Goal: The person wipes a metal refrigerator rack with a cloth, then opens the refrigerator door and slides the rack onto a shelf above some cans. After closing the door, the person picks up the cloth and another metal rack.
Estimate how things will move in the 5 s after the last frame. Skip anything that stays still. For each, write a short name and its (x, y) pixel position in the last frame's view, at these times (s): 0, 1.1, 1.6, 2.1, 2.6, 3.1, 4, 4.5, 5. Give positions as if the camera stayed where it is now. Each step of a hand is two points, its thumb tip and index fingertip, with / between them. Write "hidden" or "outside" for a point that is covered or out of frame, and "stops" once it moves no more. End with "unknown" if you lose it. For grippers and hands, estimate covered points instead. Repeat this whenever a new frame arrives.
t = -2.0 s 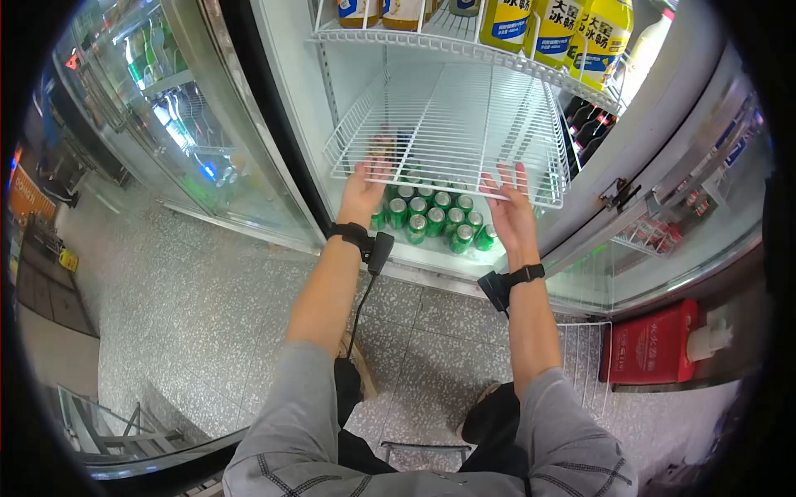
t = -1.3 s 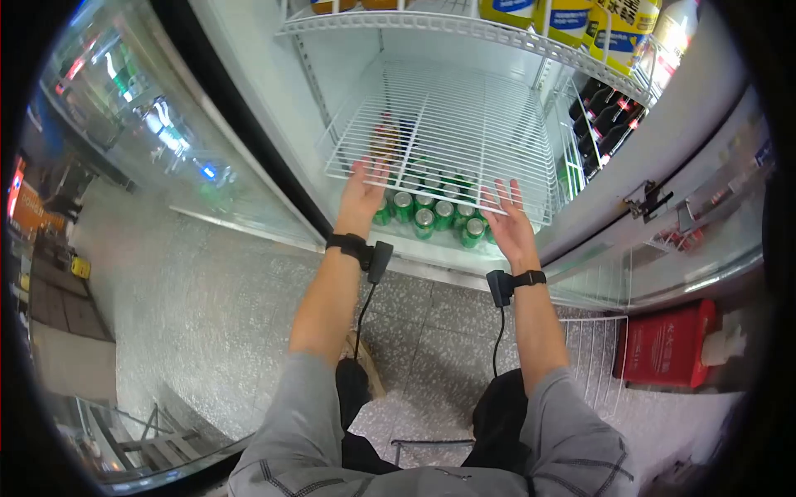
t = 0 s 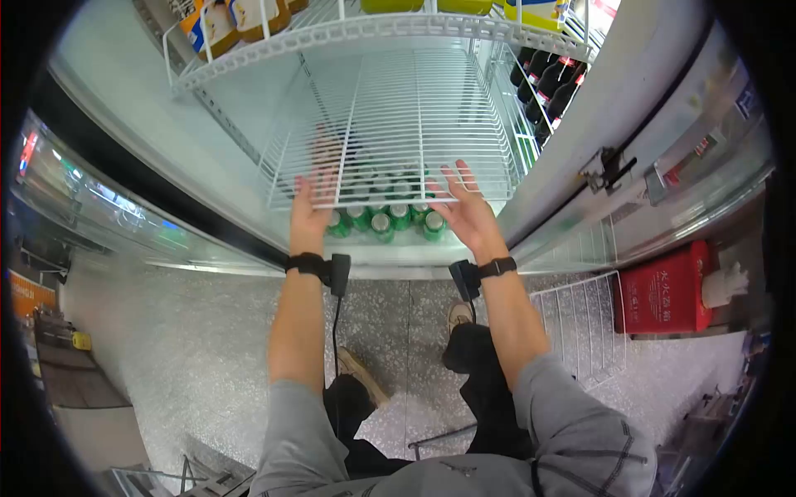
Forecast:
left hand: (300, 180)/(307, 172) (318, 181)/(312, 175) (321, 182)/(316, 177) (313, 191)/(313, 191) (304, 188)/(303, 190) (298, 189)/(295, 184) (301, 186)/(295, 176) (303, 193)/(297, 179) (279, 190)/(277, 179)

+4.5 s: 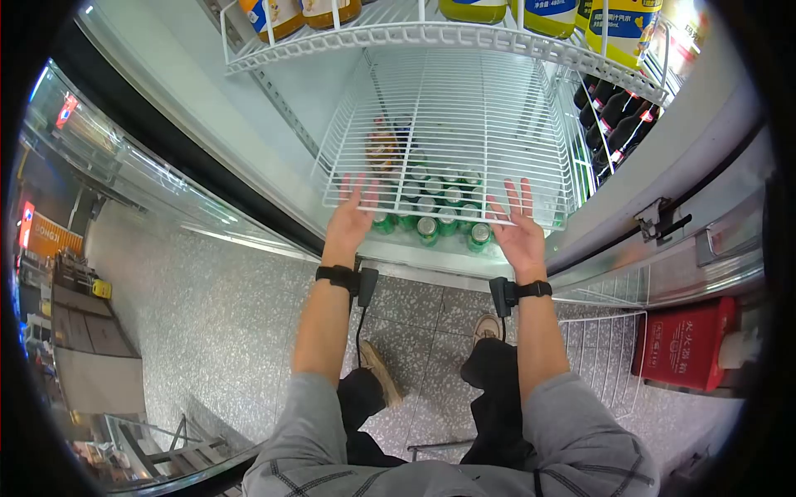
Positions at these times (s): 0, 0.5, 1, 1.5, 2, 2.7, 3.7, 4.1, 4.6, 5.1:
white wire refrigerator rack: (450, 134) (447, 133) (454, 187) (476, 350) (468, 368) (445, 292) (481, 251) (470, 205) (449, 154) (442, 142)
left hand: (355, 188)/(350, 173) (330, 183)/(329, 170) (319, 272)/(337, 266) (326, 328)/(356, 328) (348, 377)/(366, 369) (367, 372)/(378, 340) (372, 304)/(391, 285) (363, 268)/(374, 255) (362, 215)/(371, 207) (382, 195)/(383, 190)
right hand: (513, 215)/(520, 181) (511, 222)/(522, 178) (550, 282)/(560, 216) (629, 440)/(632, 365) (651, 398)/(650, 311) (583, 364)/(558, 312) (527, 369)/(560, 308) (555, 355)/(590, 285) (590, 249)/(595, 199) (584, 205)/(574, 176)

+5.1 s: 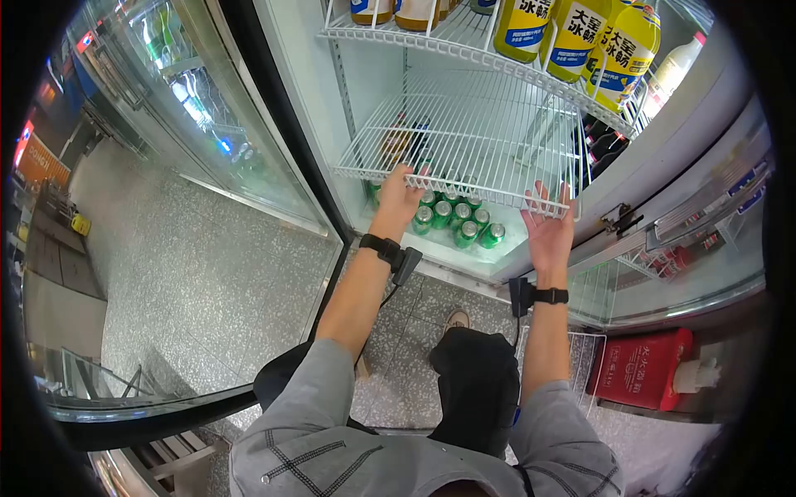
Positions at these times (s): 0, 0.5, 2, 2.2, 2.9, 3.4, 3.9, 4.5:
left hand: (409, 168)/(409, 166) (412, 165)/(413, 164) (433, 168)/(424, 171) (433, 175)/(419, 172) (432, 163)/(423, 171) stops
right hand: (564, 200)/(559, 182) (513, 184)/(529, 171) (515, 196)/(515, 192) (517, 196)/(515, 194) (516, 196)/(511, 196) stops

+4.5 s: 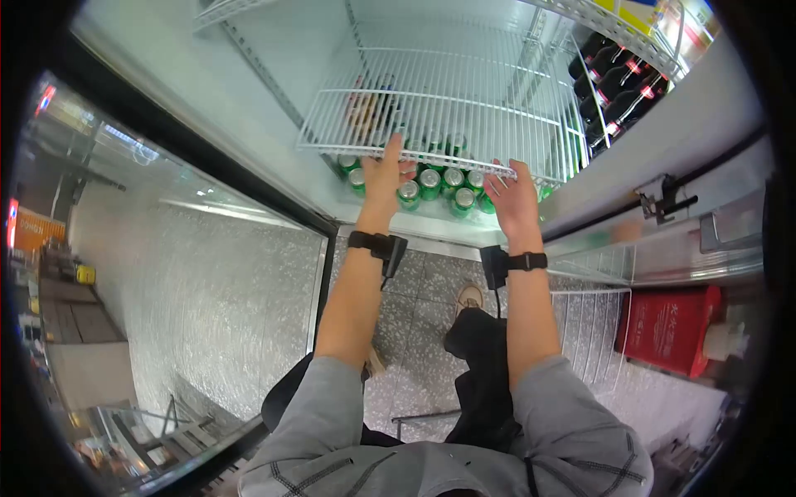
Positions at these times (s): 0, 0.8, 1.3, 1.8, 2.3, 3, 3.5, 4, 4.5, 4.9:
white wire refrigerator rack: (445, 87) (444, 90) (445, 97) (465, 93) (461, 85) (462, 86) (446, 80) stops

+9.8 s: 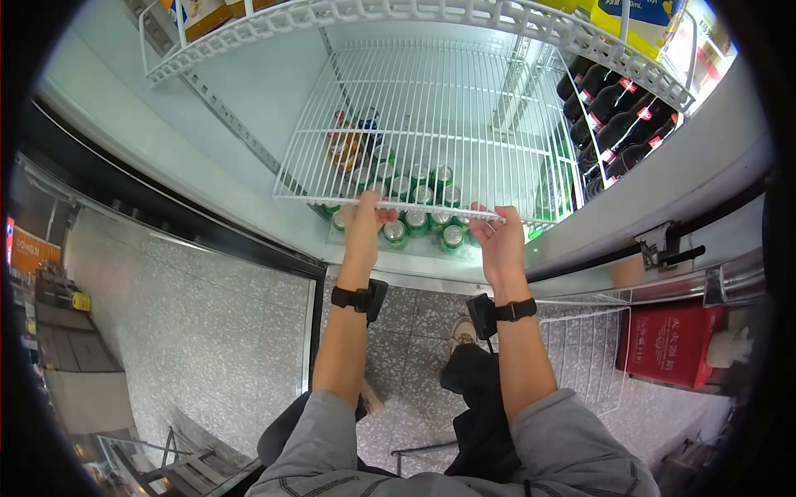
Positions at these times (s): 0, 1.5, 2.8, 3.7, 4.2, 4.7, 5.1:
white wire refrigerator rack: (428, 119) (431, 121) (405, 126) (404, 125) (412, 123) (416, 114) (417, 107)
left hand: (374, 192)/(370, 199) (374, 184)/(371, 197) (373, 186)/(368, 199) (373, 188)/(368, 195) (373, 187)/(367, 196) (372, 190)/(360, 182) (373, 184)/(368, 176)
right hand: (499, 207)/(491, 211) (499, 205)/(488, 208) (494, 204)/(486, 204) (495, 204)/(486, 205) (494, 204)/(484, 204) (494, 207)/(489, 202) (492, 198)/(495, 195)

